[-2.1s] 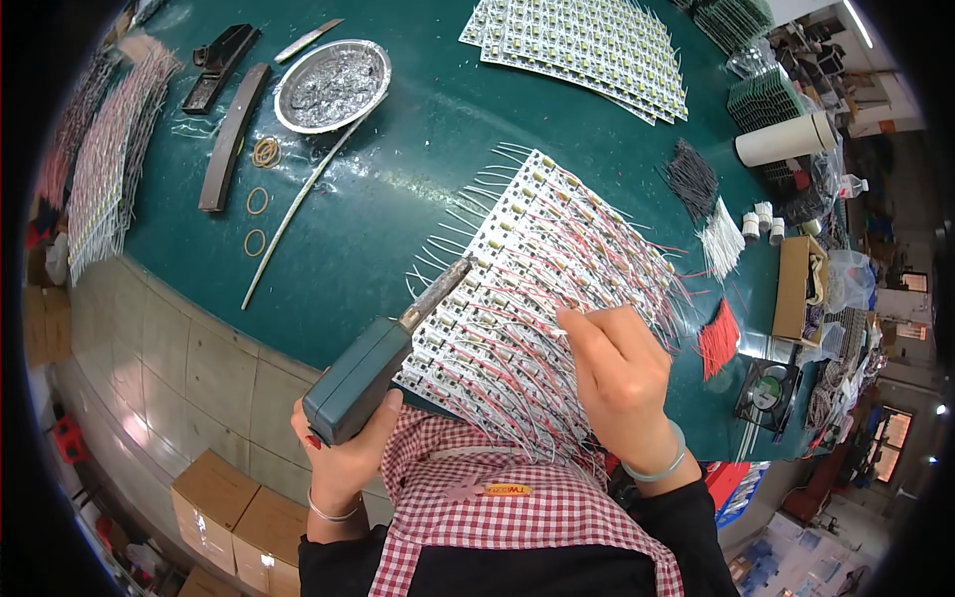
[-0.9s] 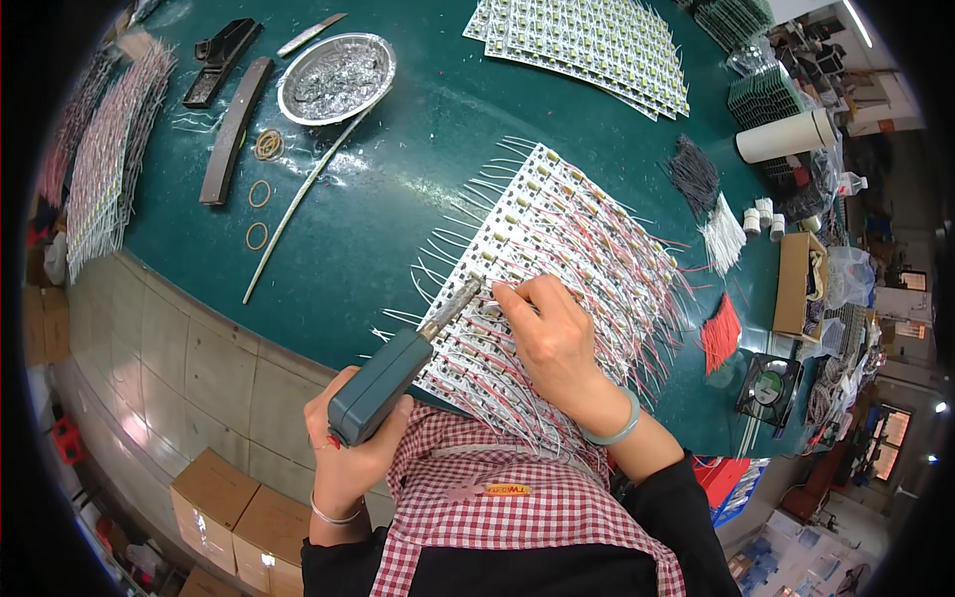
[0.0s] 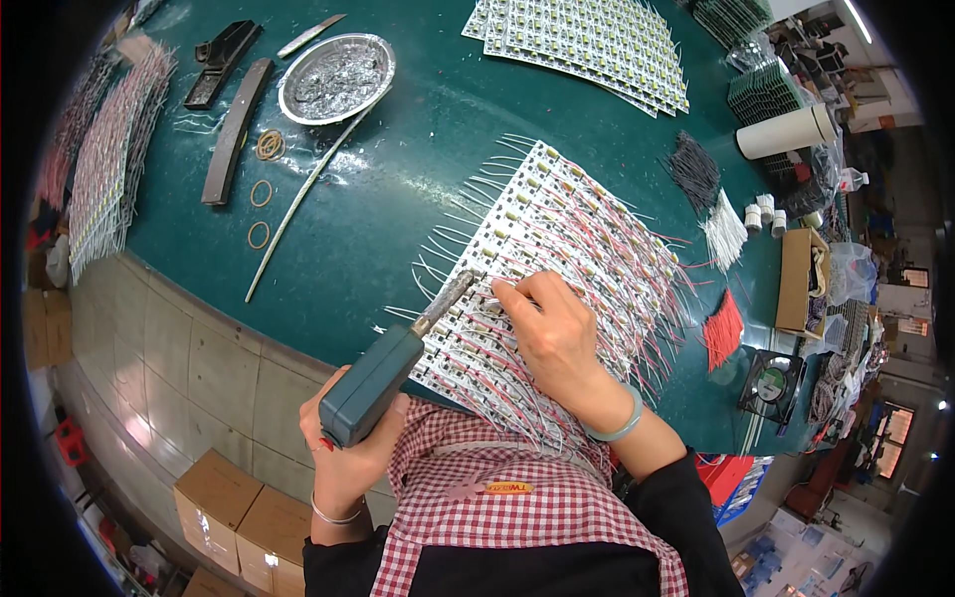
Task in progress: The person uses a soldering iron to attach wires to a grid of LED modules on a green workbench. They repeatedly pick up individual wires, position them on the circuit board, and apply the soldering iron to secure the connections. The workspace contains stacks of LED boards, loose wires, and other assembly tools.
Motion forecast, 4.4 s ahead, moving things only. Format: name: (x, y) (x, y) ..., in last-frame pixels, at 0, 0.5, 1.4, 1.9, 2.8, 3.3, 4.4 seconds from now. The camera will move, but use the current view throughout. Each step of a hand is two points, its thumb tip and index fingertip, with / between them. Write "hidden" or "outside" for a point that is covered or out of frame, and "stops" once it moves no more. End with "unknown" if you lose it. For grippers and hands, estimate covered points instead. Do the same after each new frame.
dark green soldering gun: (382, 370) (369, 380) (385, 389) (371, 394) (369, 407) (377, 405) (348, 409)
left hand: (398, 398)/(384, 377) (391, 412)/(371, 388) (397, 413)/(382, 407) (392, 420)/(373, 399) (386, 433)/(372, 415) (390, 428)/(376, 418) (371, 436)/(355, 422)
right hand: (517, 315)/(503, 286) (526, 349)/(512, 315) (496, 324)/(493, 302) (498, 323)/(495, 301) (490, 342)/(481, 319) (489, 338)/(480, 320) (492, 361)/(474, 323)

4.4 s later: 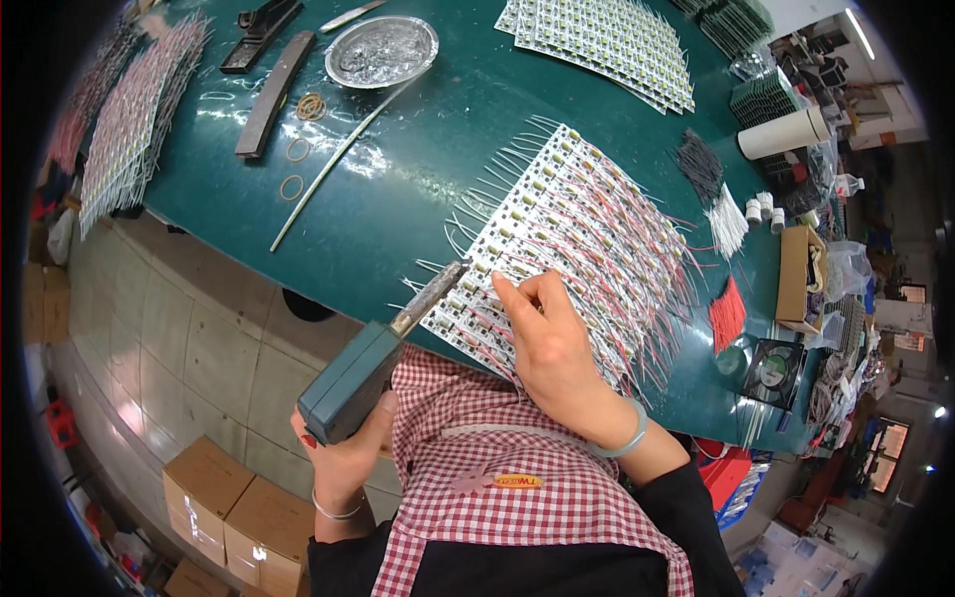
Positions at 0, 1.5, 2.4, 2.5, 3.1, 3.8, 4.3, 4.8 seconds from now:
dark green soldering gun: (367, 366) (386, 381) (371, 386) (369, 387) (373, 400) (366, 404) (356, 412) (365, 420)
left hand: (390, 395)/(372, 380) (399, 407)/(387, 395) (393, 415)/(377, 397) (393, 417)/(376, 400) (391, 429)/(377, 408) (387, 432)/(372, 413) (381, 439)/(364, 420) (383, 445)/(368, 428)
right hand: (515, 323)/(500, 283) (501, 320)/(490, 299) (502, 323)/(495, 303) (503, 323)/(495, 308) (483, 331)/(482, 322) (480, 333)/(481, 320) (481, 343)/(479, 334) (473, 344)/(468, 335)

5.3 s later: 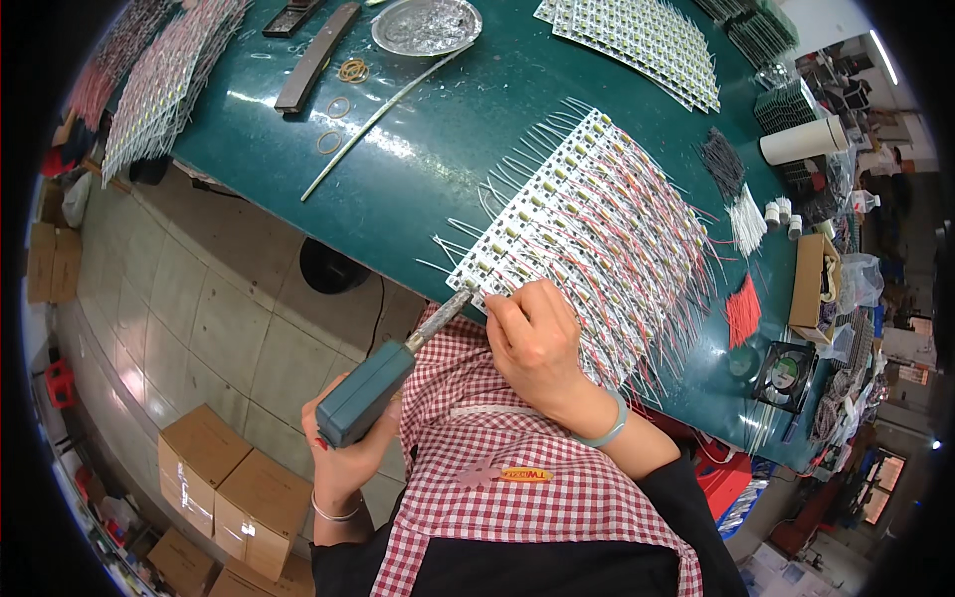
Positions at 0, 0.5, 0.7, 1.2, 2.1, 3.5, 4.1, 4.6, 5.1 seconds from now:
dark green soldering gun: (378, 379) (368, 373) (347, 356) (205, 13) (439, 92) (433, 102) (438, 97) (435, 94) (449, 101)
left hand: (394, 408)/(381, 394) (386, 402)/(372, 379) (373, 383)/(354, 359) (244, 25)/(230, 33) (469, 135)/(446, 109) (462, 145)/(437, 111) (463, 142)/(439, 110) (463, 138)/(439, 108) (478, 144)/(453, 111)
right hand: (494, 313)/(494, 300) (495, 311)/(493, 300) (495, 315)/(495, 306) (700, 212)/(706, 212) (707, 173)/(709, 168) (712, 176)/(712, 171) (714, 171)/(716, 156) (714, 177)/(713, 167) (701, 168)/(699, 167)

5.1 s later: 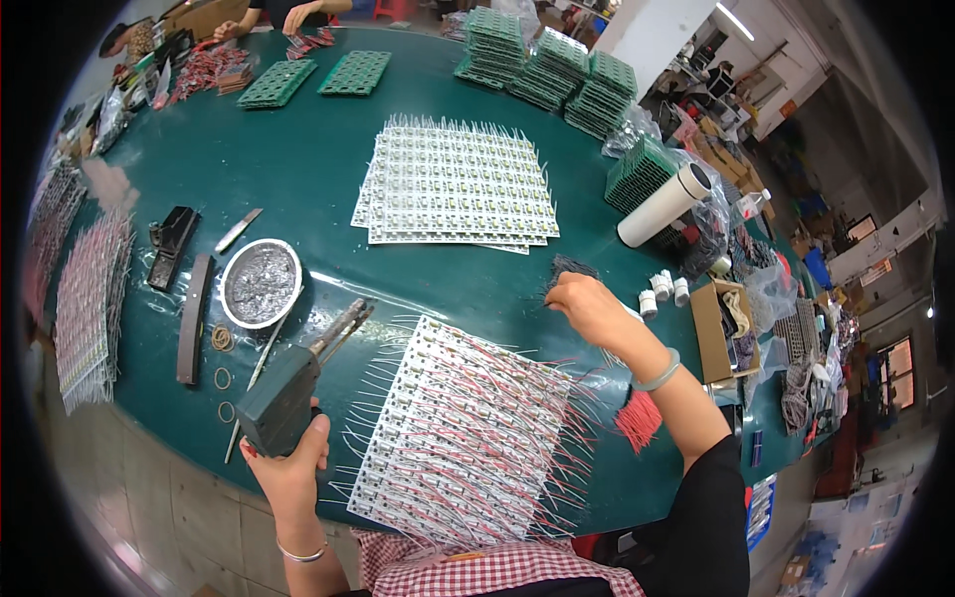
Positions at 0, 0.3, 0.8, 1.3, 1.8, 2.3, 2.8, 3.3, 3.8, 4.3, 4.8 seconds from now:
dark green soldering gun: (289, 387) (294, 391) (299, 396) (302, 394) (301, 393) (300, 393) (309, 392) (306, 394) (315, 390) (334, 388) (342, 384)
left hand: (321, 418)/(297, 391) (326, 422)/(306, 397) (330, 423)/(315, 405) (333, 424)/(313, 400) (333, 424)/(311, 398) (333, 425)/(312, 397) (342, 423)/(321, 395) (339, 423)/(318, 399) (347, 420)/(328, 397) (358, 421)/(340, 396) (366, 416)/(350, 394)
right hand: (552, 306)/(551, 304) (535, 309)/(533, 310) (534, 307)/(533, 309) (547, 306)/(543, 307) (543, 312)/(542, 312) (555, 297)/(549, 294) (557, 294)/(549, 289) (537, 312)/(536, 311) (534, 319)/(538, 312) (477, 340)/(452, 325) (471, 354)/(451, 337)

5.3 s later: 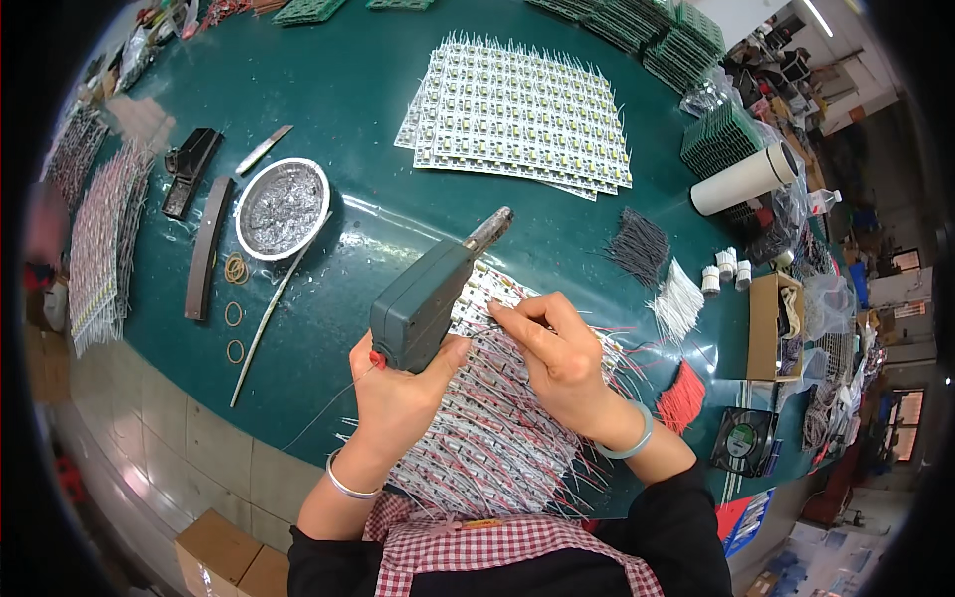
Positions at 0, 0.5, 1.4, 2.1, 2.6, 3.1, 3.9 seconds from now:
dark green soldering gun: (428, 294) (442, 295) (373, 304) (396, 346) (413, 348) (412, 349) (424, 349)
left hand: (470, 343)/(447, 326) (467, 348)/(447, 335) (413, 361)/(382, 304) (418, 383)/(400, 367) (426, 379)/(414, 363) (425, 378)/(412, 365) (429, 377)/(417, 371)
right hand: (518, 331)/(496, 306) (557, 323)/(545, 300) (572, 287)/(572, 279) (513, 306)/(502, 283) (509, 311)/(501, 284) stops

